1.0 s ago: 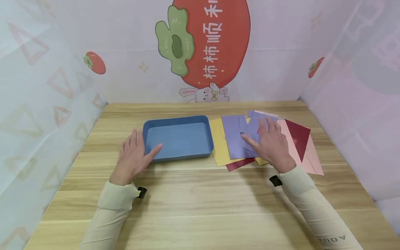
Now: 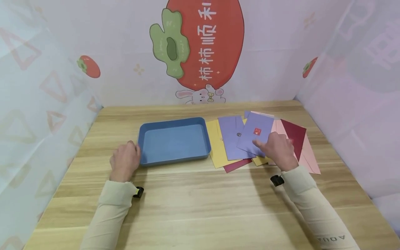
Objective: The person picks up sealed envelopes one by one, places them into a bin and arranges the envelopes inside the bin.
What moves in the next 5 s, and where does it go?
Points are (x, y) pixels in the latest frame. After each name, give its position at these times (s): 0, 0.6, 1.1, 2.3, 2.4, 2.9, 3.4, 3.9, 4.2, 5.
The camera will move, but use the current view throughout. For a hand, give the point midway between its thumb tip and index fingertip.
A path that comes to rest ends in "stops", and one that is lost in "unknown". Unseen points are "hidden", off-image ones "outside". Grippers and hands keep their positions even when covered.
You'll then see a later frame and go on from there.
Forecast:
purple envelope with red sticker: (256, 133) (256, 134) (253, 135) (252, 127) (252, 126) (256, 120) (258, 118) (252, 117) (249, 116) (236, 116)
right hand: (260, 146) (259, 152) (260, 153) (267, 137) (268, 134) (273, 121) (279, 109) (277, 105) (273, 104) (259, 103)

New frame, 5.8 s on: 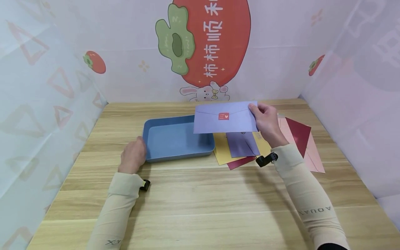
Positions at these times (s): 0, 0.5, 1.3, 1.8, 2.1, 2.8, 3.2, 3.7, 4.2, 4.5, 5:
purple envelope with red sticker: (226, 117) (217, 119) (201, 120) (194, 122) (190, 124) (183, 133) (182, 136) (182, 138) (180, 138) (179, 142) (179, 142)
right hand: (247, 104) (238, 104) (220, 105) (211, 107) (207, 111) (198, 120) (199, 122) (199, 125) (198, 127) (199, 128) (203, 130)

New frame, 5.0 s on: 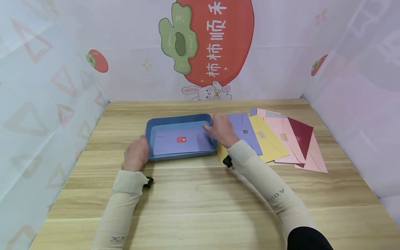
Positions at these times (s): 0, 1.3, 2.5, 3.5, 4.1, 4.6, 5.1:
right hand: (205, 129) (228, 125) (250, 135) (251, 147) (250, 151) stops

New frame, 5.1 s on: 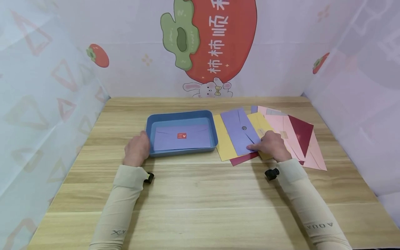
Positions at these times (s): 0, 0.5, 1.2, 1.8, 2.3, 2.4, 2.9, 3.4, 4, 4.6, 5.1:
purple envelope with round seal: (241, 131) (241, 127) (250, 119) (255, 116) (251, 115) (251, 114) (247, 113) (242, 113) (233, 114) (223, 115) (215, 116)
right hand: (252, 149) (256, 136) (269, 111) (277, 105) (275, 102) (274, 102) (270, 101) (265, 100) (255, 101) (244, 101) (236, 102)

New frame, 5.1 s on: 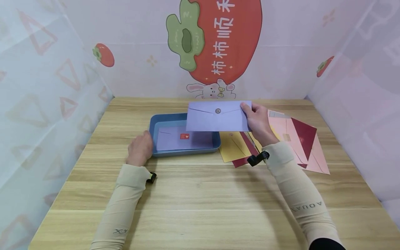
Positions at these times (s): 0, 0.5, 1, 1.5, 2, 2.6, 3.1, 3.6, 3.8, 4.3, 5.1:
purple envelope with round seal: (218, 117) (214, 117) (207, 120) (202, 124) (195, 129) (190, 133) (187, 135) (185, 139) stops
right hand: (240, 103) (234, 103) (227, 105) (219, 108) (210, 114) (207, 119) (203, 115) (203, 124) (204, 123) (212, 125) (229, 126)

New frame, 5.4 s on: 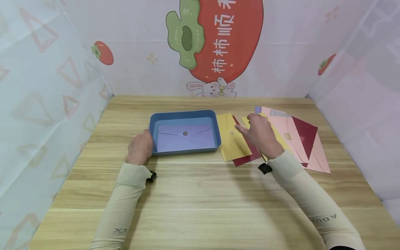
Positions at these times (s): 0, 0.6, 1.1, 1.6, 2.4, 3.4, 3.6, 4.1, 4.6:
yellow envelope: (277, 137) (277, 137) (277, 137) (277, 137) (277, 137) (264, 135) (263, 134) (264, 129) (268, 122)
right hand: (240, 124) (256, 128) (266, 133) (276, 138) (280, 150) (279, 150) (279, 148) (280, 136) (284, 121)

